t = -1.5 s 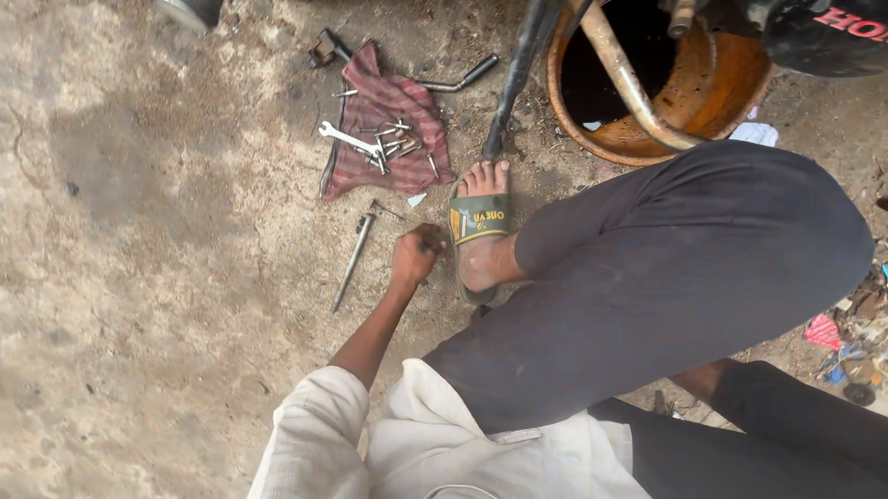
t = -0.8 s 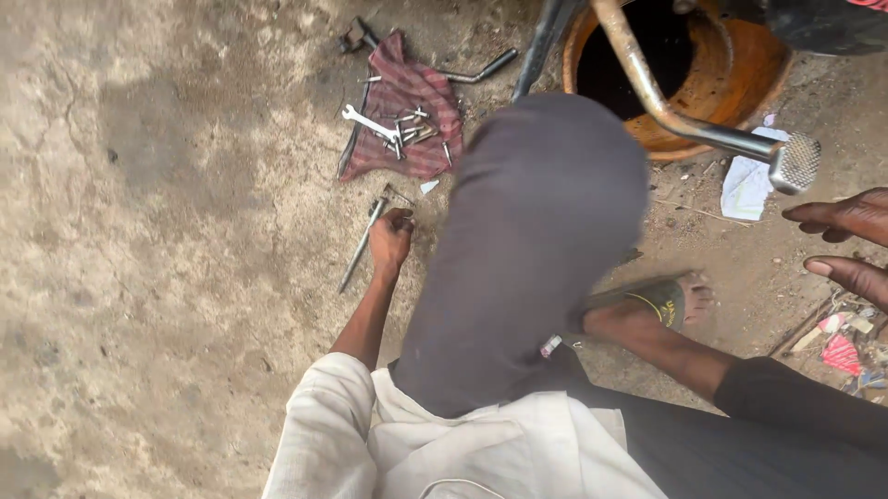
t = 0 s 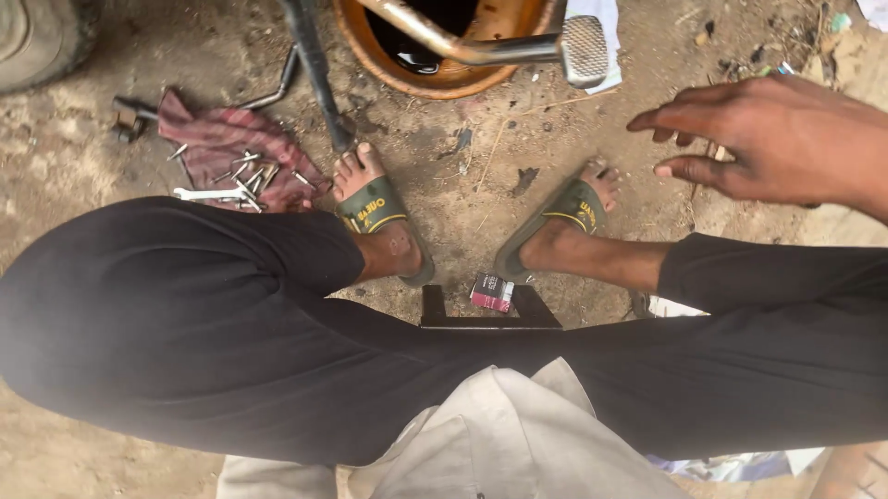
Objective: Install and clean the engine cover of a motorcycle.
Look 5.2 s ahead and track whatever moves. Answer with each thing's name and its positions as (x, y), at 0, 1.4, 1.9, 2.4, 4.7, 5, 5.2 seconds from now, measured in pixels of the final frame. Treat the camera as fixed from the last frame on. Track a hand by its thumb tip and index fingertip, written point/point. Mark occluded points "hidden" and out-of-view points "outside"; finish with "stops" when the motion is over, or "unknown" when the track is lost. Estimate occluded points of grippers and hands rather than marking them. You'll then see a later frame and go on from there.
small bent metal bracket: hidden hidden hidden hidden hidden (287, 205) (469, 140)
right hand: (678, 172)/(652, 117) outside unknown

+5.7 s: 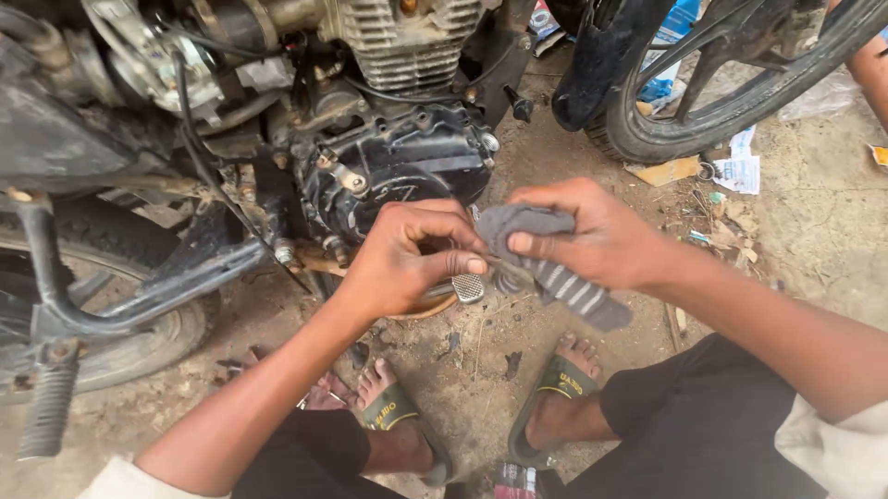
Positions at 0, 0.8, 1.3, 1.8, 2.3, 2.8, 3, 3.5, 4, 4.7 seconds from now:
grey striped rag: (548, 256) (494, 233) (495, 219) (484, 141) (424, 124) (434, 119) (440, 110) (430, 104) (428, 116) (402, 120)
small bent metal bracket: (497, 263) (459, 210) (460, 204) (425, 177) (393, 205) (414, 228) stops
left hand: (487, 264)/(486, 249) (449, 245)/(444, 206) (453, 215)/(446, 191) (418, 195)/(404, 184) (390, 225)/(378, 197) (401, 242)/(409, 196) (398, 243)/(413, 200) (396, 238)/(401, 204) stops
right hand: (515, 240)/(501, 237) (476, 230)/(472, 224) (476, 201)/(467, 192) (472, 121)/(468, 114) (432, 131)/(421, 108) (438, 133)/(427, 112) (430, 128)/(433, 112) (424, 118)/(415, 88) (424, 123)/(417, 102) (406, 138)/(382, 119)

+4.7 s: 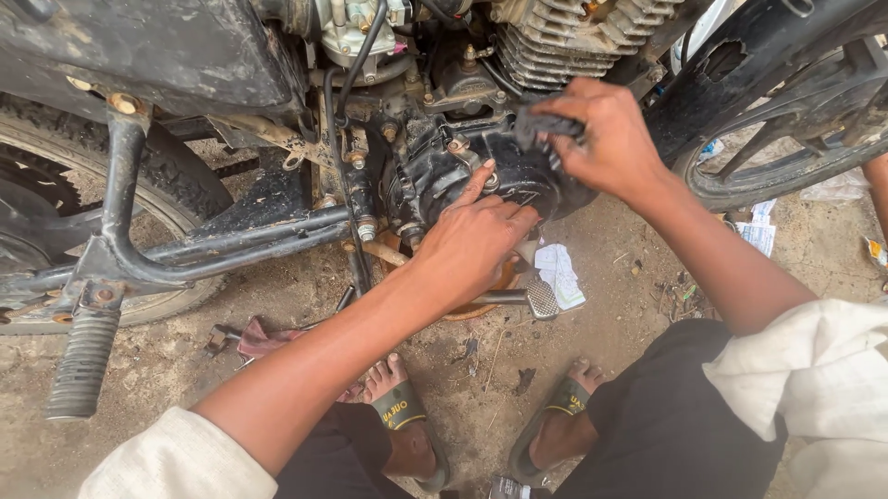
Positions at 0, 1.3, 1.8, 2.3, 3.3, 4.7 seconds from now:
grey striped rag: (545, 128) (507, 129) (537, 126) (685, 120) (621, 129) (619, 228)
small bent metal bracket: (526, 252) (524, 251) (525, 254) (531, 248) (552, 239) (567, 246)
left hand: (503, 255)/(525, 222) (501, 255)/(525, 220) (504, 260)/(524, 227) (514, 258)/(530, 226) (531, 242)/(544, 217) (546, 247)/(550, 232)
right hand: (541, 148)/(522, 120) (508, 135)/(511, 126) (539, 141)/(537, 117) (685, 107)/(687, 80) (638, 131)/(620, 108) (619, 227)/(641, 203)

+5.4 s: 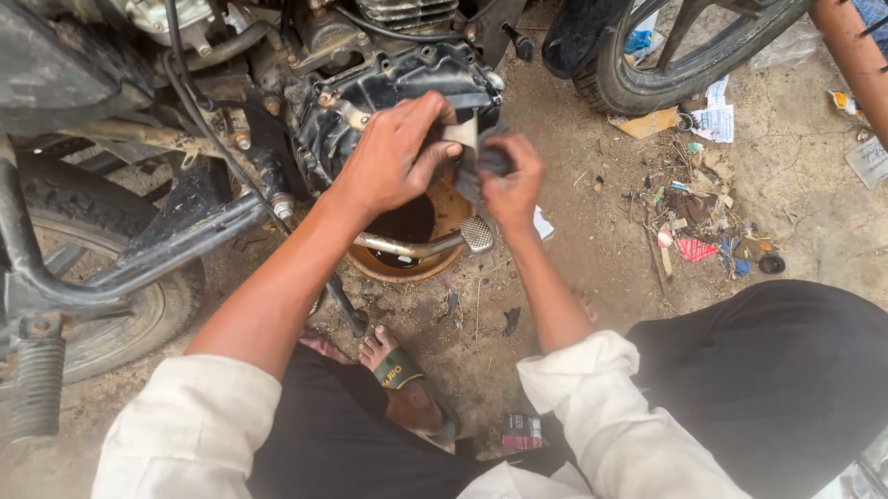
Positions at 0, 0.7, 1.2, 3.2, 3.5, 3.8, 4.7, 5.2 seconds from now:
grey striped rag: (486, 166) (438, 199) (413, 178) (390, 165) (351, 222) (370, 191) (377, 226) (376, 219)
small bent metal bracket: (462, 136) (426, 99) (413, 94) hidden hidden (328, 99) (395, 109) (404, 95)
left hand: (458, 147)/(441, 122) (424, 112)/(404, 91) (403, 110)/(385, 85) unknown
right hand: (485, 170)/(478, 147) (433, 184)/(443, 173) (407, 200)/(425, 159) (363, 218)/(331, 199) (353, 279)/(327, 273) (355, 192)/(364, 180) (365, 221)/(367, 213) (356, 215)/(365, 191)

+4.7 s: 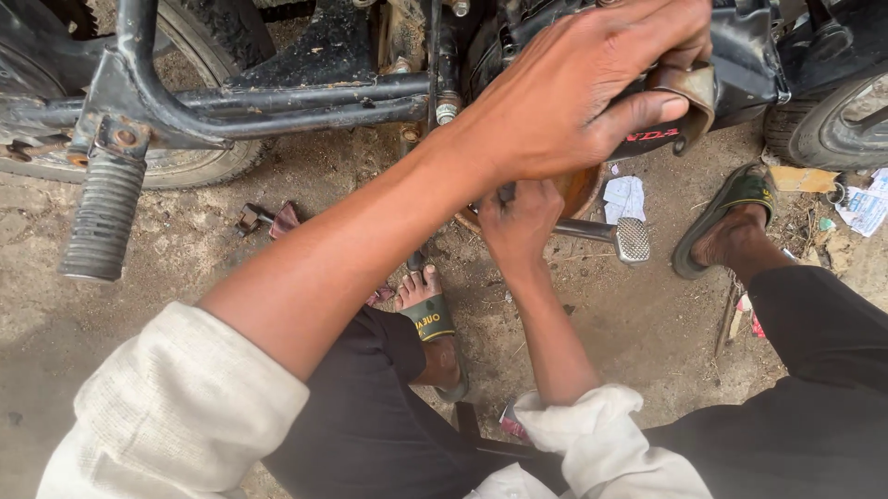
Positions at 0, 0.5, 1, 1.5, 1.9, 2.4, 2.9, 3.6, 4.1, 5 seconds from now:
grey striped rag: (506, 193) (517, 190) (522, 205) hidden hidden hidden (522, 182) (503, 208) (492, 224) (433, 150)
small bent metal bracket: (692, 94) (694, 70) (708, 92) (724, 105) (730, 101) (718, 85) (706, 87) hidden hidden (737, 106)
left hand: (685, 116)/(685, 54) (684, 85)/(669, 39) (699, 108)/(729, 12) (717, 116)/(757, 18) (718, 114)/(762, 3) (705, 100)/(704, 49) (694, 96)/(708, 50) unknown
right hand: (495, 180)/(503, 173) (494, 173)/(523, 152) (486, 168)/(529, 145) (476, 180)/(511, 170) (482, 183)/(507, 176) (507, 185)/(509, 170) (519, 174)/(521, 154) (513, 180)/(515, 178) (477, 226)/(506, 187) (507, 176)/(477, 166)

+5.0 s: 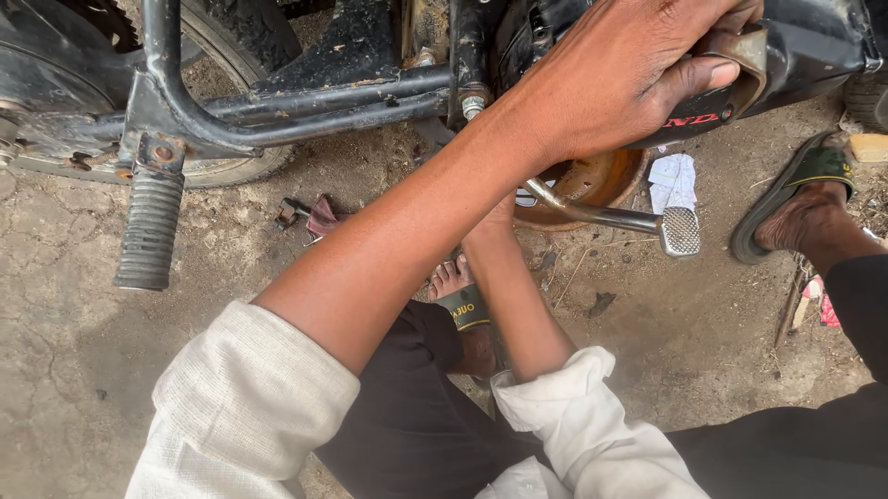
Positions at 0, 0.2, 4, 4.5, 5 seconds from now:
grey striped rag: (433, 136) hidden (581, 184) (549, 223) (507, 155)
right hand: (512, 155)/(480, 147) (505, 153)/(474, 150) (610, 153)/(583, 125) (598, 171)/(583, 155) (556, 142)/(557, 121)

